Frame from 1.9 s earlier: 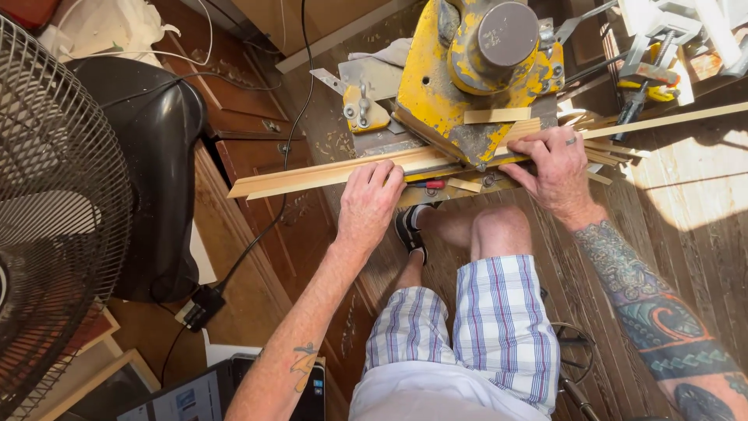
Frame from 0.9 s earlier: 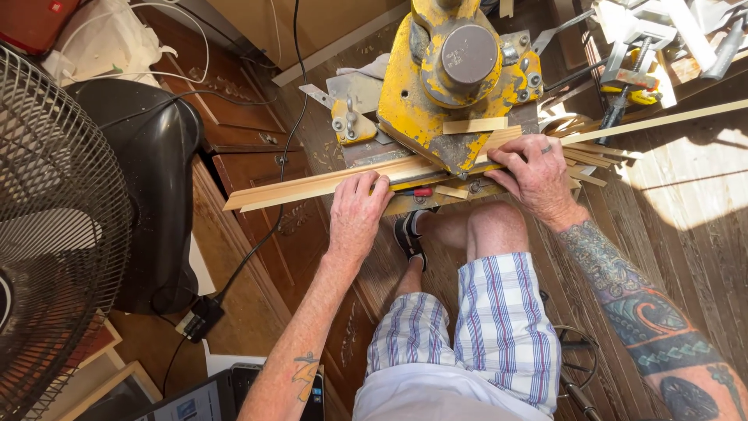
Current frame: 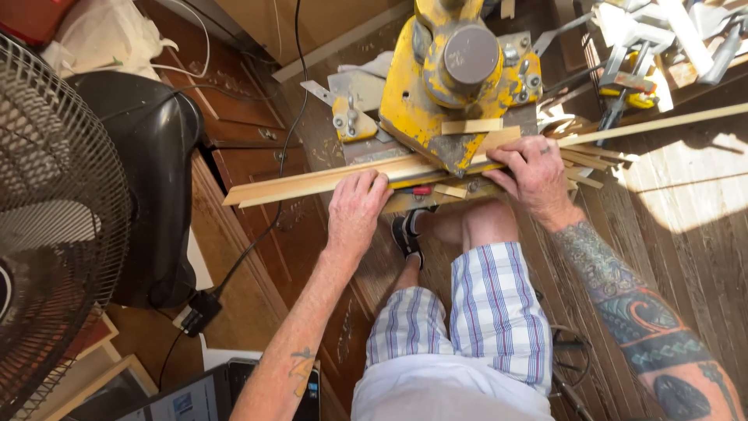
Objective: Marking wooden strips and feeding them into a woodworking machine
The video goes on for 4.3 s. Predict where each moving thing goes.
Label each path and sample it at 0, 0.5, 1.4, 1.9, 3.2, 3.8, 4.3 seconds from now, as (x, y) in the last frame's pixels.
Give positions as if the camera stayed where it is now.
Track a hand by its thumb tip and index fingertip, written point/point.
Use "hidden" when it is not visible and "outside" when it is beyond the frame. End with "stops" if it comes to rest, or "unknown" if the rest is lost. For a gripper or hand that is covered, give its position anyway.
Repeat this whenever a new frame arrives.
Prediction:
long thin wooden strip: (643, 126) (643, 128) (636, 129) (590, 140) (635, 129) stops

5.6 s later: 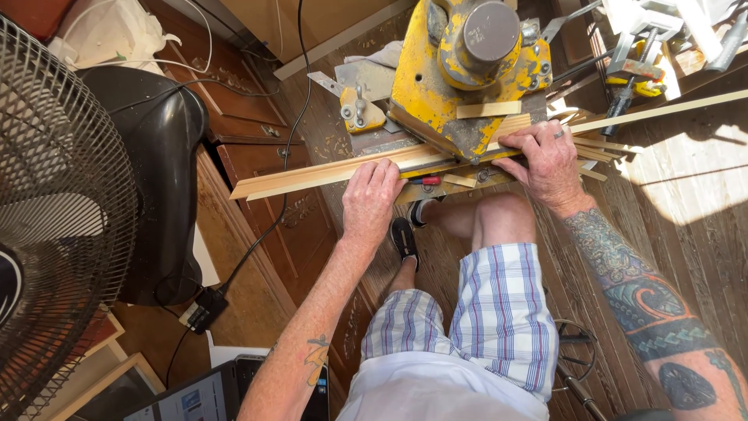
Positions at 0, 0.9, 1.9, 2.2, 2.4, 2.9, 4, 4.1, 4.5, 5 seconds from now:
short thin wooden strip: (351, 177) (348, 182) (354, 180) (347, 175) (350, 178) (349, 178) (367, 185) (365, 184) (364, 178) (361, 187)
long thin wooden strip: (649, 113) (640, 119) (652, 119) (643, 113) (641, 116) (680, 105) (665, 125) (661, 125) (713, 113) outside
right hand: (496, 159)/(506, 139) (500, 161)/(516, 145) (502, 167)/(510, 147) (497, 158)/(506, 140) (497, 162)/(508, 144) (501, 158)/(516, 144) (516, 157)/(533, 141) (524, 153)/(534, 144) (599, 117)/(605, 111) outside

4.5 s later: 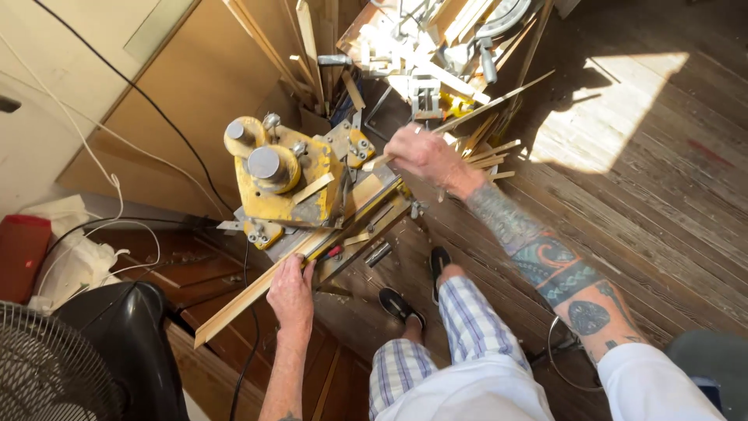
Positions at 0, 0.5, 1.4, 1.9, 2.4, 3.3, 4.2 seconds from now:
short thin wooden strip: (278, 276) (275, 283) (276, 276) (272, 277) (269, 281) (263, 287) (240, 316)
long thin wooden strip: (467, 117) outside outside (480, 20) (445, 67) stops
small flat wooden offcut: (313, 187) (313, 187) (313, 187) (313, 187) (313, 187) (313, 187) (310, 260)
left hand: (314, 264)/(302, 261) (316, 267)/(302, 258) (316, 266)/(303, 258) (314, 261)/(302, 254) (310, 261)/(299, 261) (296, 268)/(298, 263) (279, 296)/(287, 287)
right hand: (391, 158)/(389, 154) outside outside (373, 4)/(377, 9) (391, 81)/(395, 73) (349, 196)/(338, 189) (321, 264)/(306, 266)

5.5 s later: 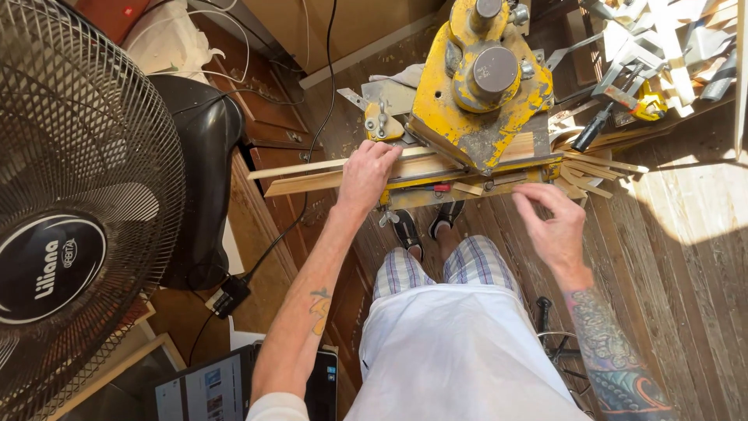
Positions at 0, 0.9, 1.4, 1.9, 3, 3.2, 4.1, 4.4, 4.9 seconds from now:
short thin wooden strip: (345, 163) (306, 219) (309, 211) (333, 162) (358, 160) stops
left hand: (391, 159)/(399, 154) (343, 207)/(340, 192) (341, 198)/(340, 185) (380, 161)/(387, 144) (401, 156)/(405, 152) (400, 152)/(403, 151) (404, 157)/(405, 147) stops
right hand: (518, 197)/(514, 190) (423, 245)/(424, 242) (382, 186)/(390, 147) (425, 235)/(427, 211) (559, 122)/(546, 126) (548, 124)/(542, 134) (562, 111)/(542, 129) (570, 106)/(539, 129) (573, 109)/(542, 130)

